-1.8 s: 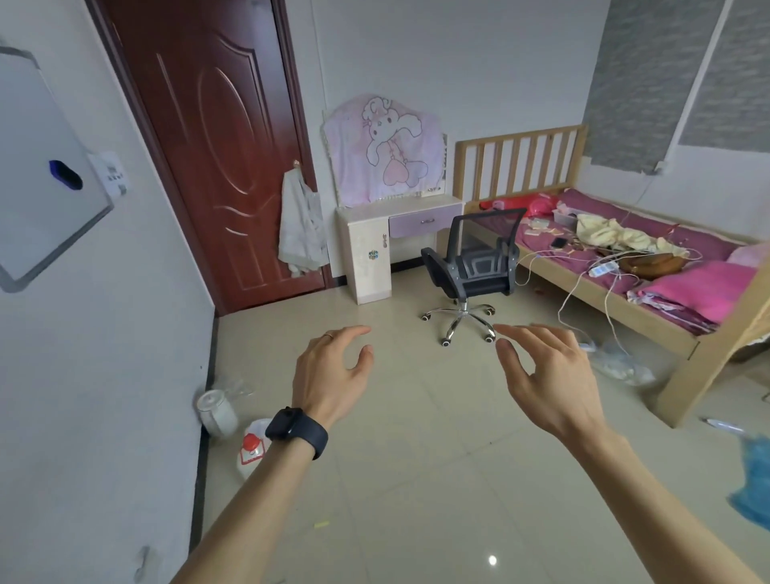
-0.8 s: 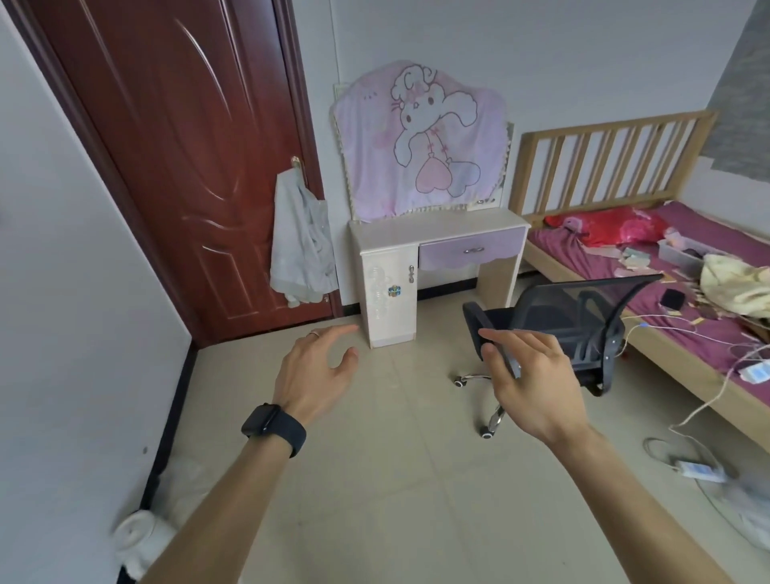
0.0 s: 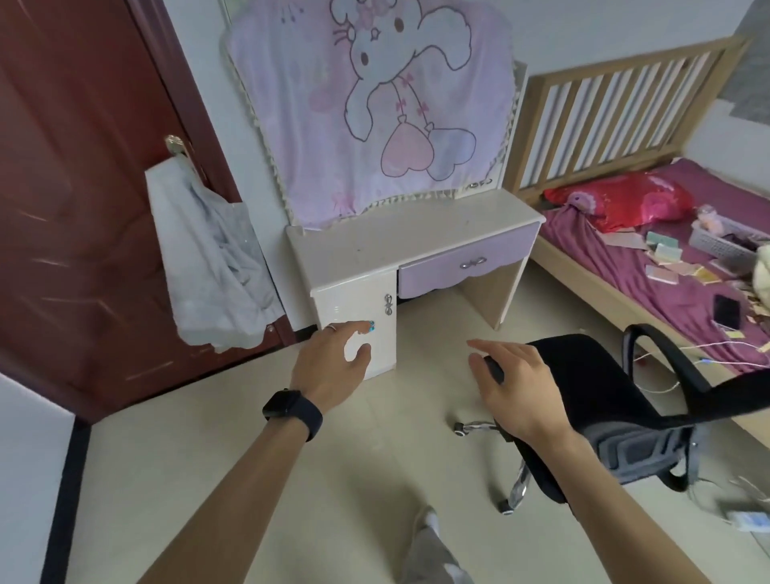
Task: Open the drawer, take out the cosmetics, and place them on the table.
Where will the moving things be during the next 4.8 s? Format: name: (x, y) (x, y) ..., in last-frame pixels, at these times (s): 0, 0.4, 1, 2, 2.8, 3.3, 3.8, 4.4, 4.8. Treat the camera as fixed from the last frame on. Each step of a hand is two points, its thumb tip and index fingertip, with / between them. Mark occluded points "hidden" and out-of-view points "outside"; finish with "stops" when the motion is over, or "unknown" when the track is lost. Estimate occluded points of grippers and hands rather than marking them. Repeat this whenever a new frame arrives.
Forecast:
lilac-front drawer: (469, 263) (469, 263) (469, 263) (478, 268) (477, 281) (480, 297) (478, 307) stops
left hand: (363, 345)/(370, 324) (375, 261)/(379, 251) (416, 244)/(419, 236) (423, 245)/(426, 235) (424, 247)/(427, 240) (424, 286)/(436, 288) (410, 303)/(423, 302) (418, 301)/(429, 302) (428, 301)/(436, 302)
right hand: (476, 357)/(467, 343) (443, 253)/(439, 250) (442, 249)/(445, 252) (458, 245)/(466, 263) (463, 260)/(481, 261) (471, 269)/(491, 279) (477, 290)/(484, 289) (483, 276)/(505, 278) (450, 271)/(465, 274)

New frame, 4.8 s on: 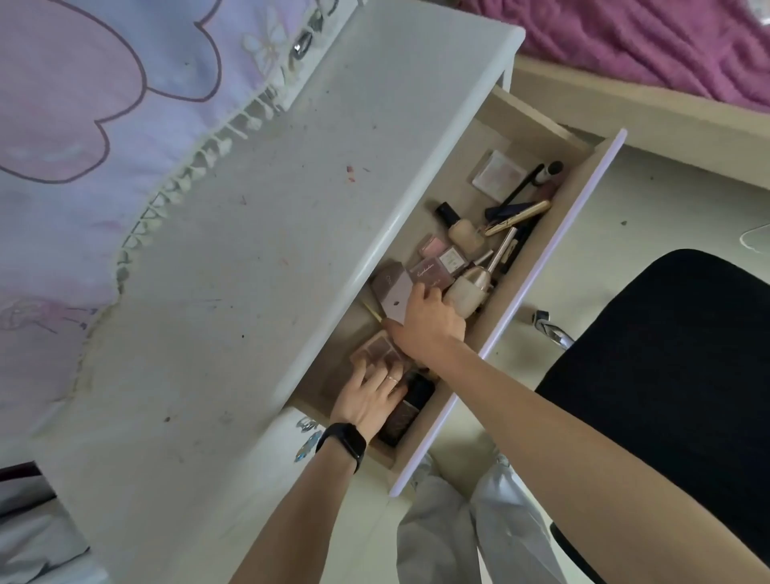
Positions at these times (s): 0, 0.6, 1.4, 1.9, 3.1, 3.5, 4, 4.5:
mauve rectangular palette: (393, 290) (408, 296) (435, 328) (439, 333) (155, 339) (125, 353) (125, 349) (112, 348)
left hand: (382, 396)/(396, 375) (368, 385)/(388, 374) (367, 385)/(385, 364) (364, 402)/(382, 371) (71, 423)/(77, 430) (90, 437)/(71, 417) (79, 405)/(53, 418) (89, 406)/(51, 417)
right hand: (386, 320)/(418, 294) (409, 314)/(427, 307) (440, 348)/(458, 366) (441, 347)/(454, 361) (138, 347)/(153, 325) (120, 358)/(122, 331) (143, 356)/(114, 345) (141, 349)/(97, 342)

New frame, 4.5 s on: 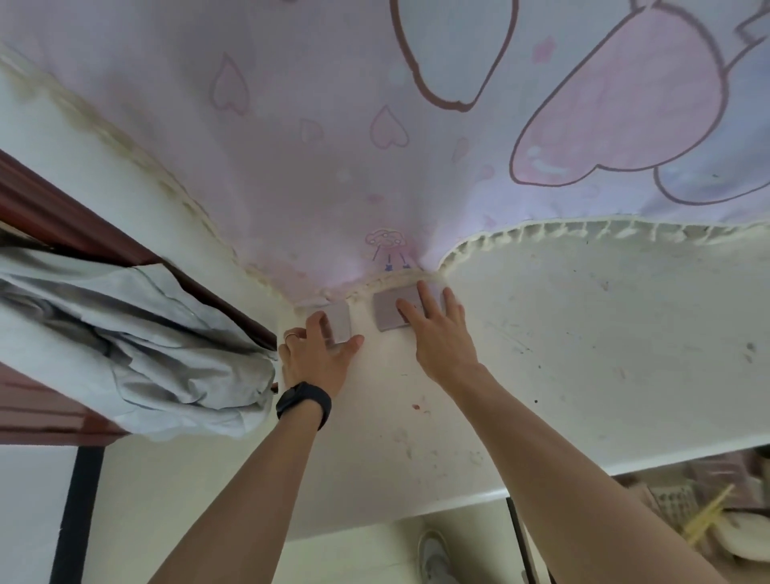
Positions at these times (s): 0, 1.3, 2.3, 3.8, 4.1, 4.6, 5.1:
brown eyeshadow palette: hidden (660, 523) (637, 436) (328, 388) (325, 386) (322, 384) (300, 381)
small dusty-pink square palette: (725, 479) (725, 479) (722, 477) (387, 380) (370, 369) (371, 371) (379, 370)
left hand: (359, 337)/(322, 317) (662, 565)/(635, 473) (651, 469)/(625, 387) (328, 426)/(326, 362) (319, 422)/(322, 353) (315, 421)/(323, 352) (445, 465)/(458, 424)
right hand: (430, 330)/(403, 296) outside (727, 482)/(766, 481) (396, 370)/(394, 349) (378, 358)/(379, 337) (383, 359)/(387, 336) (537, 488)/(523, 461)

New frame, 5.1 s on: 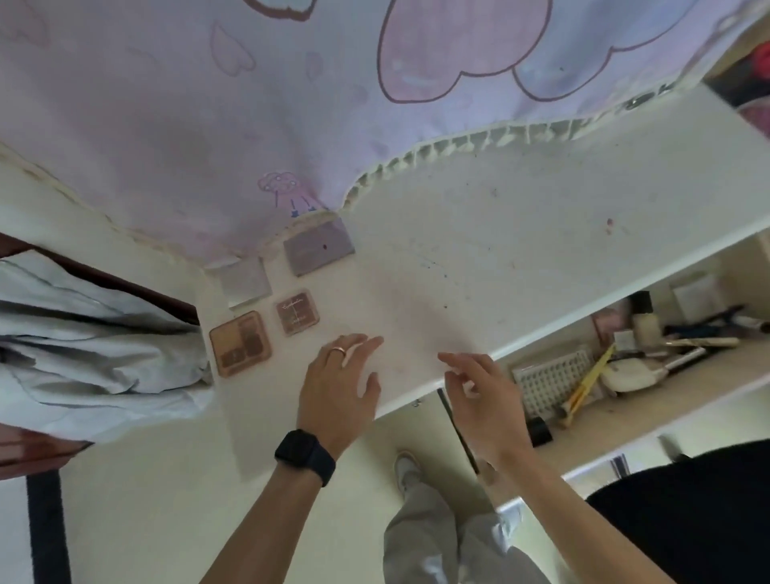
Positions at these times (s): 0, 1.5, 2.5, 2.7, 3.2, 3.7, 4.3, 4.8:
dark foundation bottle with square black cap: (537, 431) (568, 407) (413, 204) (395, 180) (377, 166) stops
cream oval bottle with clear cap: (633, 374) (633, 372) (545, 293) (472, 250) (409, 209) (392, 208) stops
left hand: (372, 377)/(377, 339) (574, 422)/(550, 403) (417, 204)/(400, 194) (398, 188)/(383, 176) (386, 194)/(373, 185) (383, 193)/(370, 187) (353, 214)/(358, 190) (570, 352)/(584, 344)
right hand: (451, 375)/(438, 356) (631, 366)/(665, 374) (541, 302)/(550, 280) (469, 264)/(467, 243) (410, 226)/(404, 203) (393, 226)/(388, 203) (427, 235)/(426, 201) (613, 402)/(609, 376)

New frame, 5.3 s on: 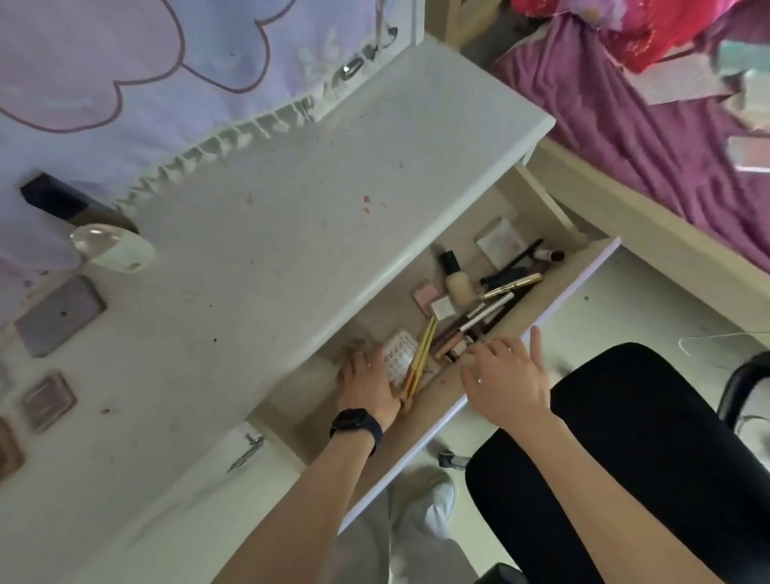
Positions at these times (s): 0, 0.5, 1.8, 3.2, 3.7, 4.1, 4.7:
false eyelash tray: (399, 358) (407, 366) (258, 361) (184, 368) (386, 250) (427, 149) (412, 106)
beige foundation bottle with round black cap: (457, 279) (455, 277) (332, 315) (131, 275) stops
left hand: (399, 390)/(381, 344) (382, 374)/(384, 351) (207, 352)/(211, 330) (104, 356)/(108, 334) (307, 228)/(302, 213) (311, 212)/(283, 175) (312, 212)/(283, 174)
right hand: (468, 359)/(469, 352) (459, 296)/(477, 275) (317, 342)/(330, 323) (192, 290)/(221, 276) (375, 261)/(381, 261) (424, 143)/(428, 157) (415, 93)/(443, 100)

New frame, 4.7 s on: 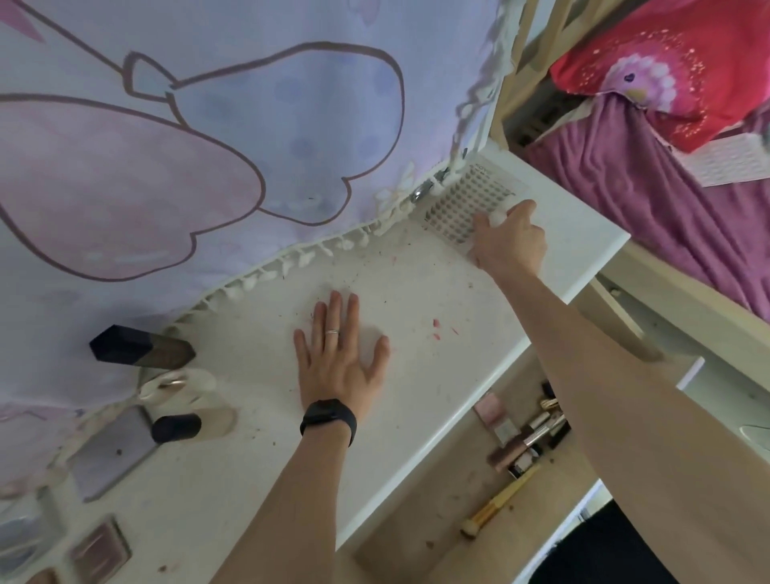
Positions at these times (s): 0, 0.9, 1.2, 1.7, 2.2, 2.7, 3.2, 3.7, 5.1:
false eyelash tray: (469, 206) (457, 195) stops
small pink blush compact: (490, 408) (490, 408) (490, 408) (477, 418) (465, 429) (393, 553) (132, 580) (150, 504) (164, 496)
tiny clear square case: (505, 430) (504, 426) (520, 425) (562, 478) (562, 482) (509, 529) (250, 581) (201, 541) (200, 548)
left hand: (379, 338)/(348, 296) (407, 393)/(407, 361) (491, 495)/(497, 456) (500, 442)/(510, 414) (471, 455)/(478, 438) (404, 554)/(394, 523) outside/(123, 558) (162, 519)/(131, 477) (494, 540)/(488, 501)
right hand: (486, 213)/(513, 217) (498, 442)/(518, 418) (512, 432)/(530, 414) (550, 496)/(574, 464) (553, 504)/(571, 470) (500, 536)/(503, 511) outside/(234, 560) (192, 581)/(199, 514) (566, 551)/(561, 515)

